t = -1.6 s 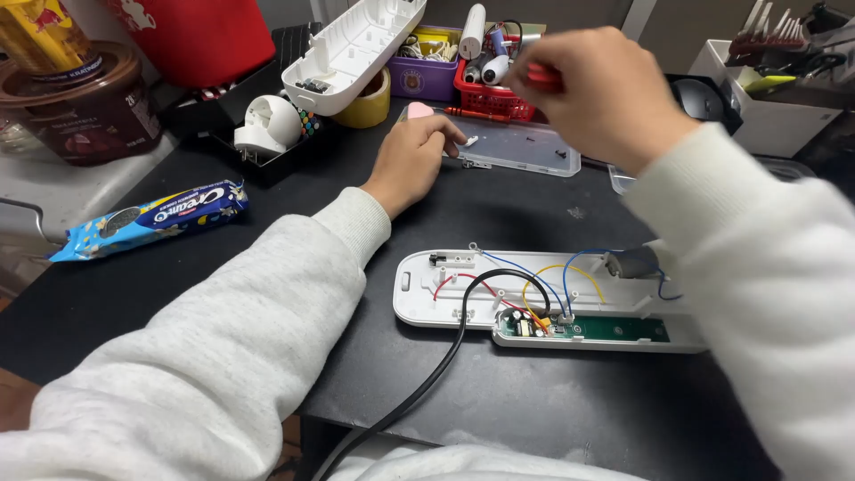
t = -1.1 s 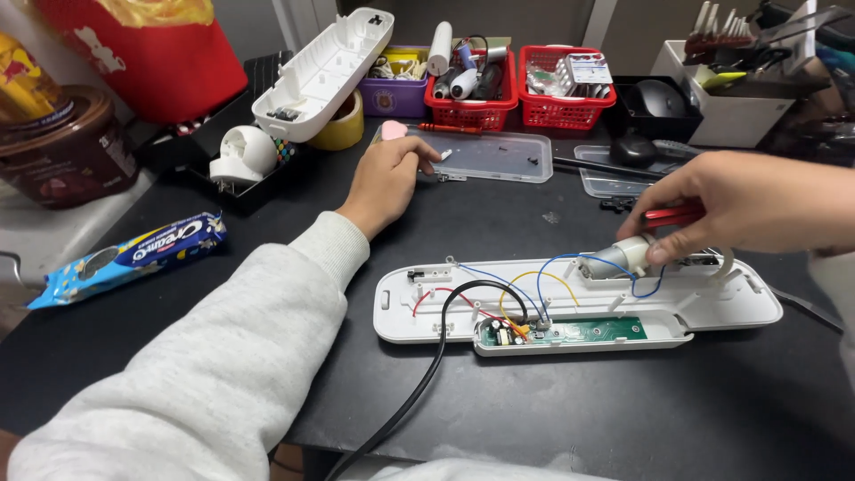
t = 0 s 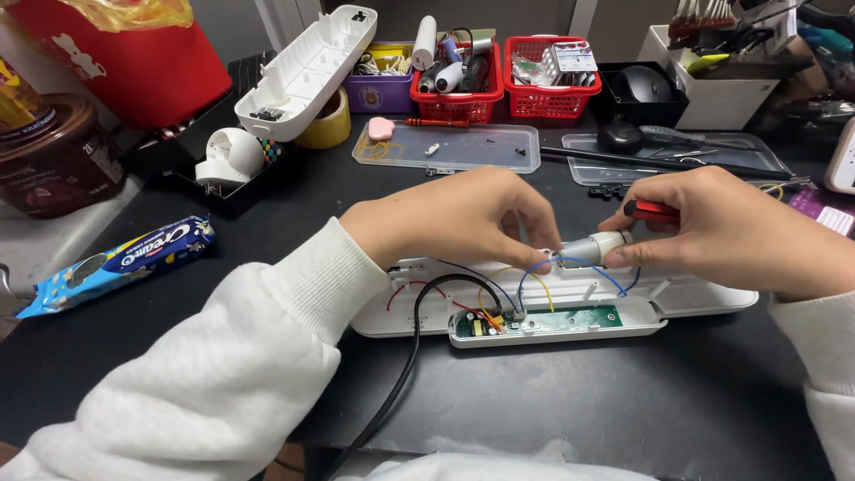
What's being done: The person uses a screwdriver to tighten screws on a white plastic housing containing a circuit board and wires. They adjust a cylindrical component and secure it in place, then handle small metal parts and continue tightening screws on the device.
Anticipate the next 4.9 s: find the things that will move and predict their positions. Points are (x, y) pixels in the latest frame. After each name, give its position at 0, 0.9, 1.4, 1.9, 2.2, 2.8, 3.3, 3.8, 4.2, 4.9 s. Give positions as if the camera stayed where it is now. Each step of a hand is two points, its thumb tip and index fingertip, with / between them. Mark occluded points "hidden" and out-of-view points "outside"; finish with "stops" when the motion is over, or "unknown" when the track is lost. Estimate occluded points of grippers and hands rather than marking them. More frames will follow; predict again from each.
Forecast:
red-handled screwdriver: (653, 212) (620, 223) (625, 229) (623, 236) (620, 236) (619, 237) (619, 233) (620, 234) (634, 226) (639, 220)
grey and white cylindrical pump motor: (592, 251) (560, 256) stops
left hand: (548, 272)/(550, 266) (557, 276)/(538, 247) (546, 272)/(545, 248) (555, 274)/(544, 254) (555, 273)/(546, 261) (565, 288)/(545, 249) (569, 288)/(549, 249) (571, 286)/(574, 253) (571, 285)/(552, 267) (573, 274)/(583, 256)
right hand: (606, 265)/(613, 247) (573, 281)/(581, 255) (575, 284)/(587, 251) (577, 283)/(587, 260) (578, 281)/(580, 264) (574, 284)/(583, 261) (575, 284)/(584, 251) (577, 284)/(584, 252) (586, 243)/(590, 235) (591, 235)/(593, 233)

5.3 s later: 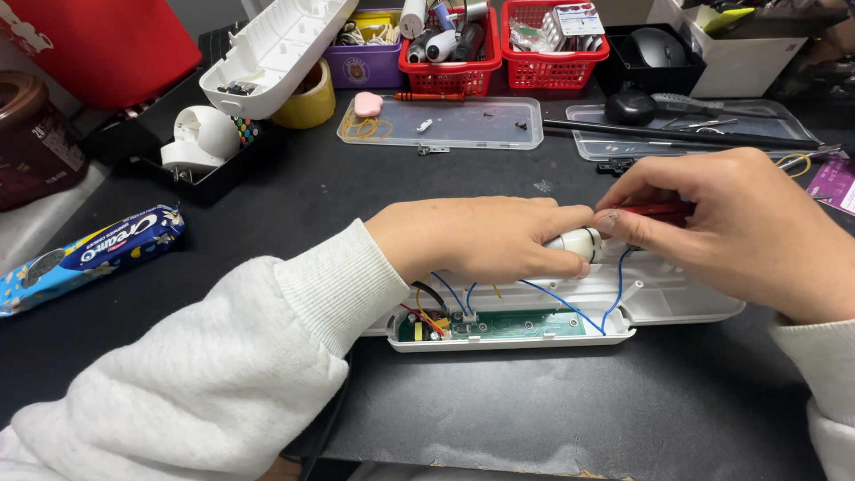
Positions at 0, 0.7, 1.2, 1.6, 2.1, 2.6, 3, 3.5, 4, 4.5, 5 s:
red-handled screwdriver: (657, 210) (761, 98) (785, 95) (744, 119) (699, 145) (680, 158) (677, 160) (680, 157) (692, 144) stops
white plastic housing with circuit board and wires: (529, 297) (526, 296) (470, 302) stops
left hand: (587, 265)/(598, 236) (592, 275)/(608, 245) (555, 275)/(535, 255) (582, 263)/(575, 244) (577, 255)/(583, 245) (567, 258)/(563, 249) (572, 258)/(563, 256) (566, 252)/(552, 254) (578, 255)/(567, 247) (575, 249)/(571, 252) (579, 256)/(567, 252)
right hand: (602, 226)/(601, 222) (739, 110)/(723, 66) (762, 75)/(804, 25) (742, 92)/(783, 46) (670, 153)/(711, 82) (640, 186)/(680, 88) (634, 191)/(672, 96) (636, 188)/(673, 95) (648, 170)/(703, 76) (663, 155)/(719, 75) (658, 160)/(715, 78)

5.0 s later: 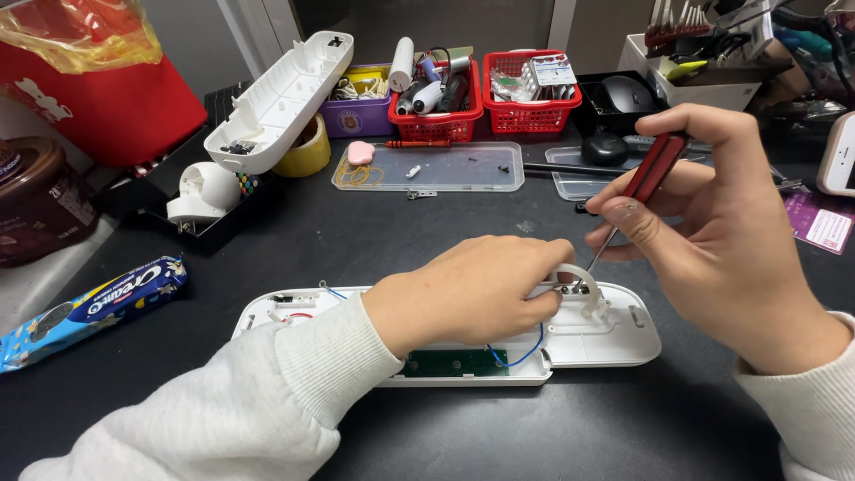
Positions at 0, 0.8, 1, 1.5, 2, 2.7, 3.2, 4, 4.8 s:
left hand: (551, 292)/(541, 288) (554, 290)/(547, 281) (566, 296)/(560, 282) (563, 296)/(563, 286) (552, 295)/(559, 289) (555, 293)/(559, 287) (554, 290)/(560, 286) (541, 282)/(559, 280) (552, 290)/(567, 283)
right hand: (610, 205)/(651, 136) (605, 208)/(642, 137) (615, 197)/(635, 136) (599, 208)/(636, 134) (612, 188)/(659, 120) (605, 197)/(648, 126) stops

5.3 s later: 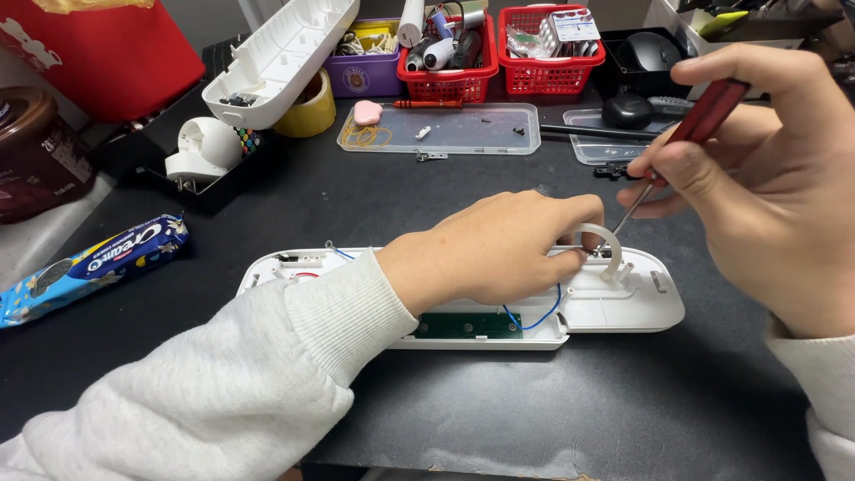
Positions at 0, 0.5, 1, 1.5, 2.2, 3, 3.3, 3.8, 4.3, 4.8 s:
red-handled screwdriver: (683, 142) (676, 141) (688, 142) (679, 148) (671, 154) (667, 145) (675, 149) (677, 152) (672, 149) (688, 149)
left hand: (574, 256)/(584, 251) (575, 256)/(585, 251) (575, 260)/(578, 249) (576, 259)/(578, 252) (574, 259)/(600, 246) (579, 262)/(604, 246) (577, 261)/(601, 251) (575, 260)/(595, 249) (582, 263)/(599, 250) (578, 262)/(605, 252)
right hand: (657, 140)/(689, 73) (671, 138)/(680, 70) (667, 144)/(696, 80) (673, 146)/(681, 92) (641, 166)/(670, 73) (677, 149)/(684, 49) (693, 146)/(679, 81) (651, 165)/(684, 76) (661, 164)/(697, 58) (702, 146)/(696, 66)

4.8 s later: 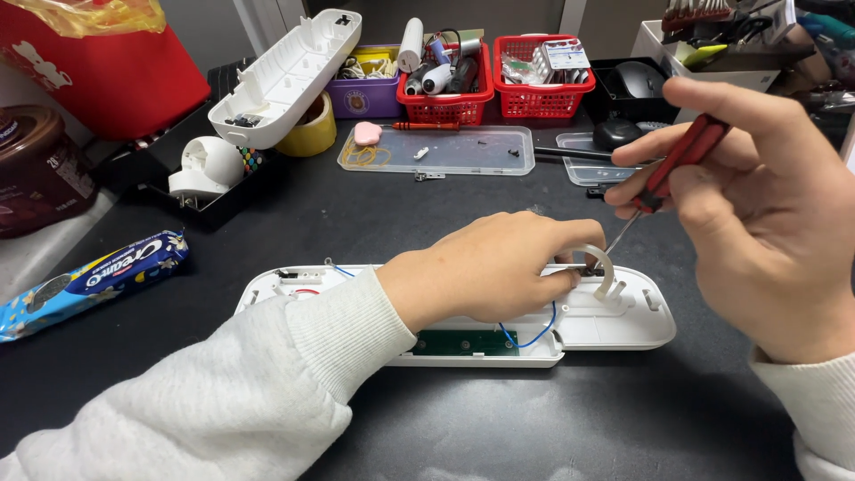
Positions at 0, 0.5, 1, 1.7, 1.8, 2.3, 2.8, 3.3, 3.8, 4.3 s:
red-handled screwdriver: (671, 170) (671, 168) (660, 164) (658, 173) (658, 174) (662, 167) (653, 167) (655, 169) (660, 170) (652, 170)
left hand: (571, 276)/(596, 267) (569, 276)/(586, 265) (566, 274)/(582, 265) (568, 274)/(583, 267) (567, 274)/(587, 266) (564, 271)/(581, 265) (566, 274)/(581, 264) (567, 273)/(582, 265) (566, 272)/(585, 265) (562, 272)/(575, 264)
right hand: (684, 167)/(676, 94) (645, 167)/(677, 104) (648, 170)/(680, 89) (670, 180)/(664, 104) (670, 180)/(664, 104) (633, 173)/(671, 90) (645, 171)/(677, 72) (657, 167)/(685, 73) (668, 158)/(679, 113) (622, 181)/(673, 92)

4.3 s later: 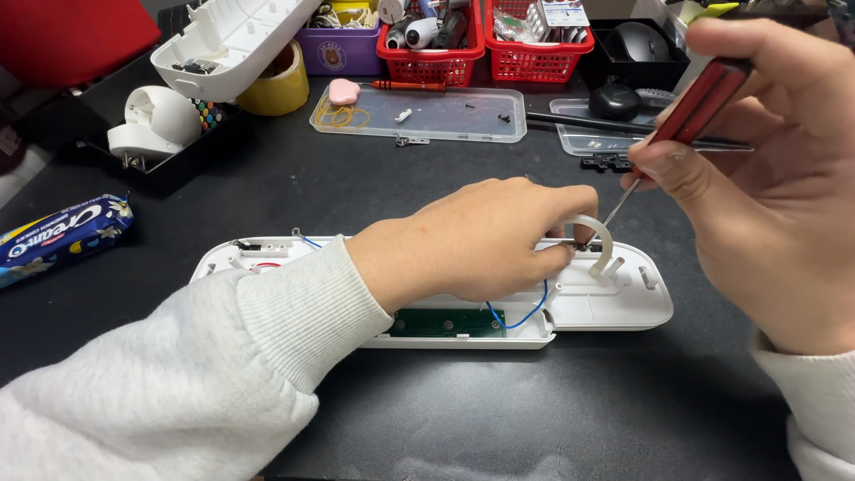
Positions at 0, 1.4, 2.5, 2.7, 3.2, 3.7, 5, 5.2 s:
red-handled screwdriver: (673, 132) (673, 134) (692, 133) (695, 136) (695, 133) (692, 131) (698, 128) (700, 129)
right hand: (637, 146)/(707, 36) (646, 148)/(704, 49) (710, 144)/(709, 38) (709, 139)/(710, 67) (678, 121)/(721, 41) (713, 117)/(726, 34) (696, 111)/(700, 94) (706, 108)/(712, 83)

